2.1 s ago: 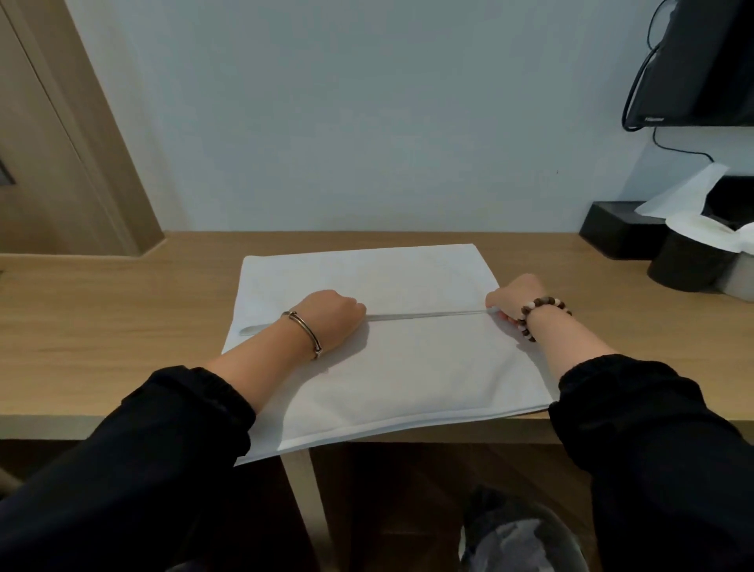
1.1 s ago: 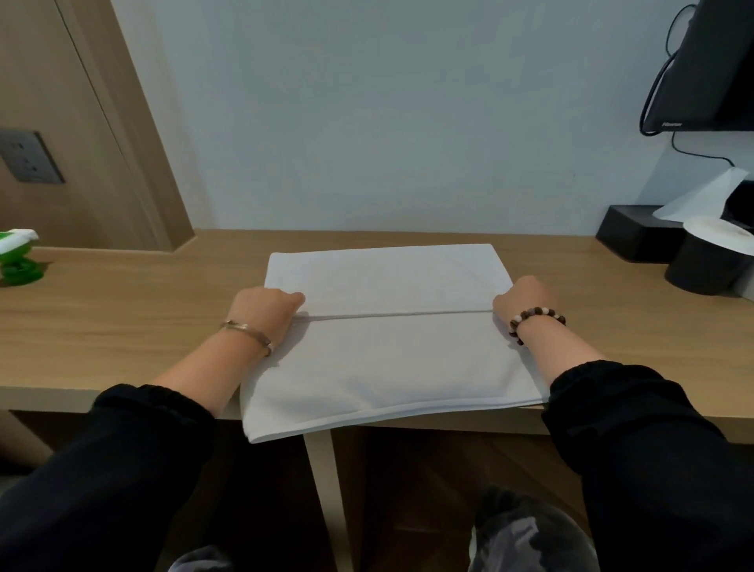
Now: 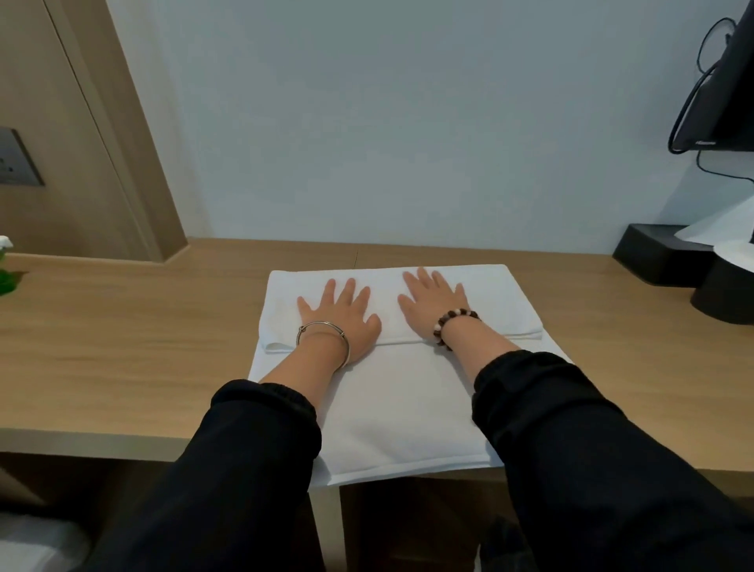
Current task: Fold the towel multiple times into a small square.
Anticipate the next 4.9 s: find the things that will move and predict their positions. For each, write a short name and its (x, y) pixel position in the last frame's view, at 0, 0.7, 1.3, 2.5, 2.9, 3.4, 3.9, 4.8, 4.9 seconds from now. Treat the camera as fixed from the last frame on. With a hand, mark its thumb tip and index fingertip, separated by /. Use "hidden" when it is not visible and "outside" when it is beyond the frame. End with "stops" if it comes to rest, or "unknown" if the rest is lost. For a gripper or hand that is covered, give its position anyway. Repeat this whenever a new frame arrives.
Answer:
white folded towel: (401, 366) (401, 366) (393, 378) (412, 320) (416, 323) (445, 328) (437, 332) stops
left hand: (370, 312)/(365, 283) (310, 306)/(306, 299) (327, 292)/(338, 265) (332, 346)/(337, 331) (358, 360)/(353, 350) (372, 350)/(359, 359) (283, 356)/(305, 335) (285, 343)/(282, 351) (282, 338)/(278, 345)
right hand: (403, 295)/(406, 273) (475, 295)/(483, 262) (413, 302)/(420, 269) (487, 327)/(466, 304) (497, 336)/(456, 305) (372, 312)/(371, 292) (374, 319)/(369, 297) stops

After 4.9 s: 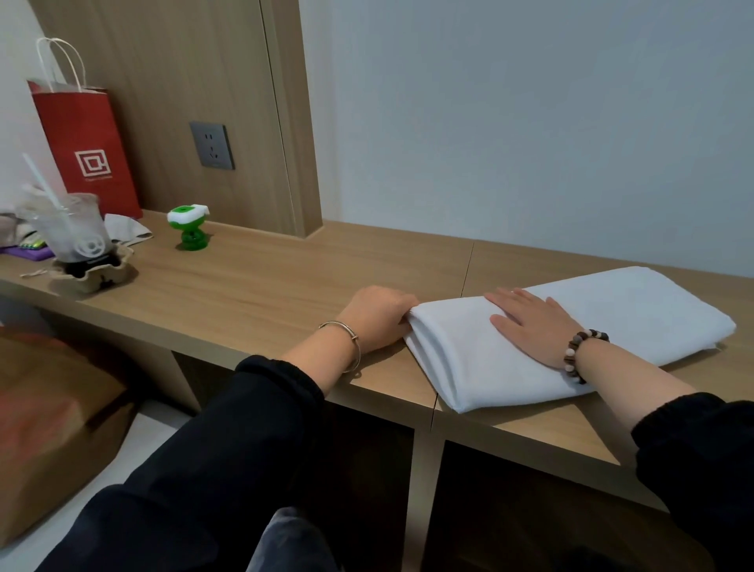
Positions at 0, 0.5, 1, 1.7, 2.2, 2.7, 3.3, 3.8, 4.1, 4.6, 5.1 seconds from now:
white folded towel: (563, 337) (562, 336) (566, 333) (540, 321) (541, 320) (578, 357) (554, 356) (459, 326) (461, 330) (461, 330) (478, 352)
left hand: (405, 313)/(402, 318) (415, 294)/(415, 315) (436, 316)/(415, 321) (428, 314)/(416, 315) (427, 315)/(417, 315) (462, 313)/(442, 300) (461, 320)/(455, 291) (440, 307)/(442, 284) (441, 306)/(445, 284) (452, 318)/(448, 305) (400, 318)/(402, 303)
right hand: (493, 313)/(486, 293) (494, 314)/(485, 294) (422, 327)/(466, 333) (467, 411)/(454, 371) (485, 347)/(481, 361) (502, 311)/(494, 303) (603, 328)/(598, 302) (492, 317)/(490, 292) (572, 339)/(559, 313) (526, 320)/(529, 314) (531, 336)/(546, 317)

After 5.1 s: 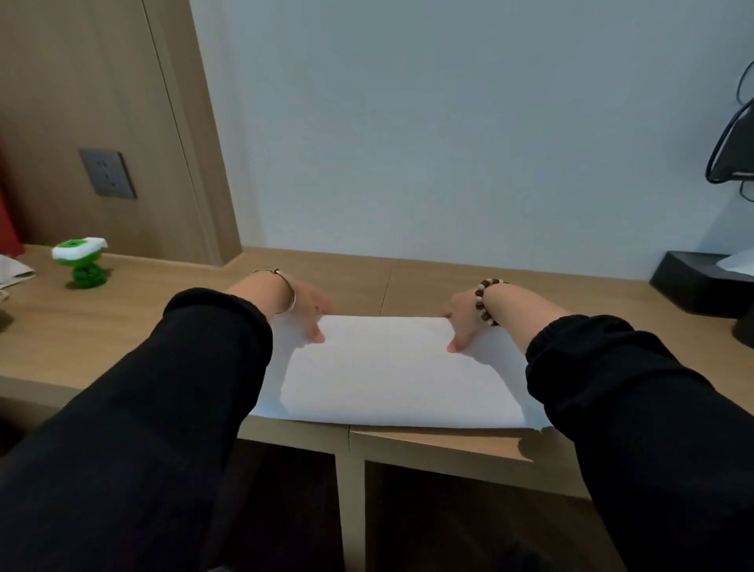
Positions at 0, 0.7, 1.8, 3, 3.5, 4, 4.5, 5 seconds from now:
white folded towel: (395, 368) (411, 329) (414, 355) (409, 360) (417, 359) stops
left hand: (318, 343)/(322, 327) (336, 345)/(356, 324) (291, 301)/(286, 318) (297, 302)/(281, 316) (402, 343)/(406, 319) (351, 329)/(346, 306) (353, 327)/(349, 299) (367, 332)/(355, 321)
right hand: (442, 347)/(455, 328) (491, 350)/(469, 334) (539, 307)/(535, 328) (536, 322)/(537, 337) (524, 316)/(524, 300) (478, 331)/(490, 313) (486, 331)/(498, 308) (440, 332)/(455, 317)

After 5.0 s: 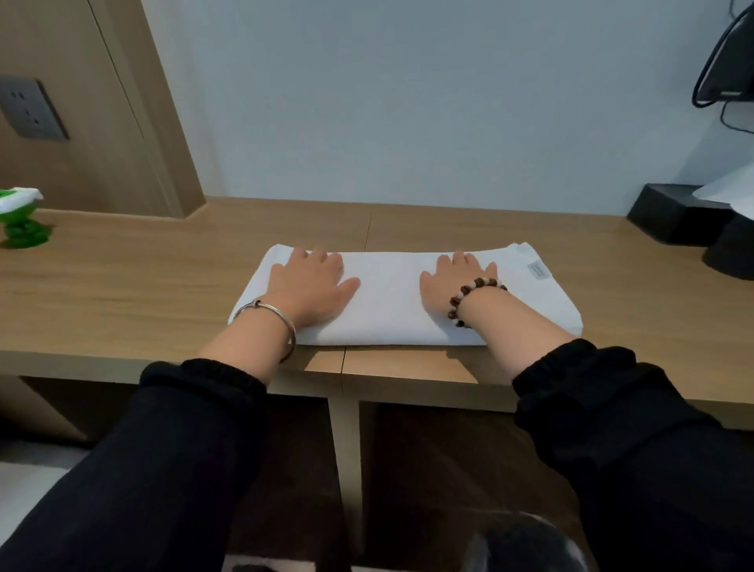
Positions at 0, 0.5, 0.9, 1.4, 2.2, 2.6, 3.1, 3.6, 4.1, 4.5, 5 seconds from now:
white folded towel: (401, 297) (401, 297) (401, 297) (408, 283) (405, 285) (409, 297) (406, 293) (400, 303) (411, 314) (406, 310) (406, 307)
left hand: (352, 275)/(338, 266) (356, 273)/(346, 252) (331, 275)/(331, 253) (280, 266)/(273, 261) (269, 266)/(268, 261) (322, 264)/(324, 257) (323, 261)/(314, 243) (317, 274)/(312, 263) (320, 268)/(318, 266) (316, 268)/(316, 267) (318, 258)/(316, 258)
right hand: (428, 271)/(441, 257) (400, 271)/(406, 251) (433, 282)/(437, 255) (332, 260)/(334, 262) (340, 267)/(349, 261) (356, 268)/(375, 266) (387, 261)/(402, 259) (415, 266)/(427, 264) (500, 268)/(501, 269) (504, 260)/(502, 264) (511, 262)/(498, 257)

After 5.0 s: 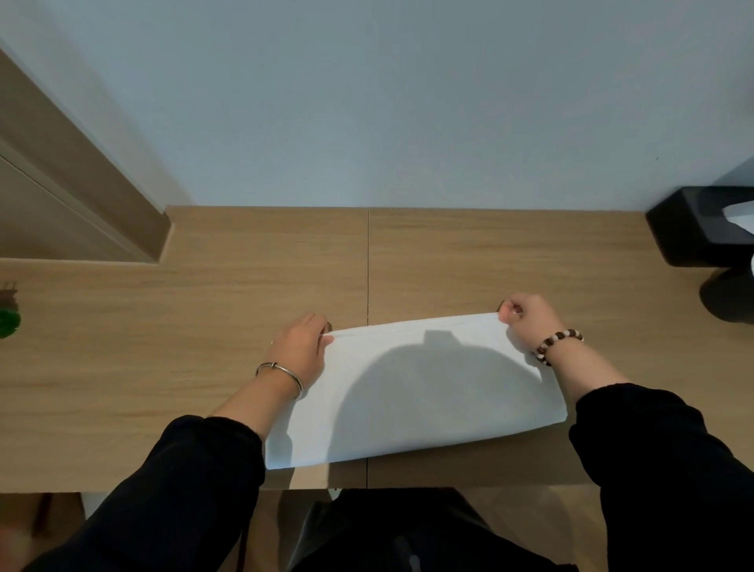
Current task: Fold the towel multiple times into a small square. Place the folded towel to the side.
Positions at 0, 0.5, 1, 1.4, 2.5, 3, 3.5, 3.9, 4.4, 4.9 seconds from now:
white folded towel: (412, 387) (413, 387) (409, 385) (407, 385) (397, 384) (371, 382) outside outside outside outside
left hand: (323, 333)/(321, 335) (320, 337)/(318, 340) (322, 325)/(311, 332) (401, 376)/(416, 337) (322, 355)/(333, 324) (273, 369)/(287, 345) outside outside outside outside
right hand: (513, 318)/(502, 321) (501, 314)/(511, 325) (502, 299)/(503, 311) (505, 291)/(506, 301) (432, 342)/(417, 312) (418, 339)/(399, 312) (61, 503)/(64, 490) outside outside outside

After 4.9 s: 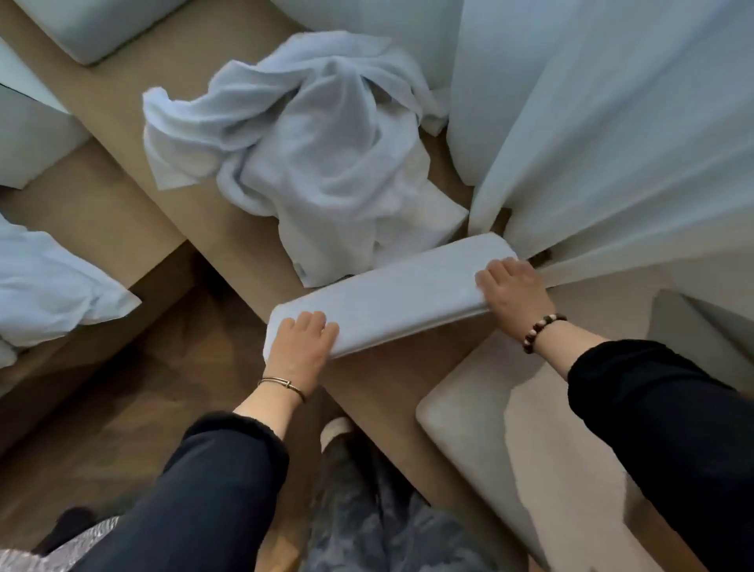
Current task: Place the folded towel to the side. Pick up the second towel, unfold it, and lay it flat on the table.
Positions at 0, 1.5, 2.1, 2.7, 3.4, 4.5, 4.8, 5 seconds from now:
white folded towel: (395, 301) (411, 314) stops
white crumpled towel: (312, 142) (312, 142) (312, 142) (312, 142) (312, 142) (317, 126) (307, 99) (310, 47)
left hand: (298, 369)/(317, 345) (390, 367)/(385, 347) (381, 329)/(374, 296) (371, 336)/(355, 298) (298, 135)/(291, 57) (291, 53)/(284, 56) outside outside
right hand: (509, 306)/(494, 293) (481, 300)/(483, 272) (437, 288)/(442, 258) (440, 289)/(457, 256) (371, 146)/(399, 91) (301, 121)/(334, 72) (291, 61)/(338, 47) outside

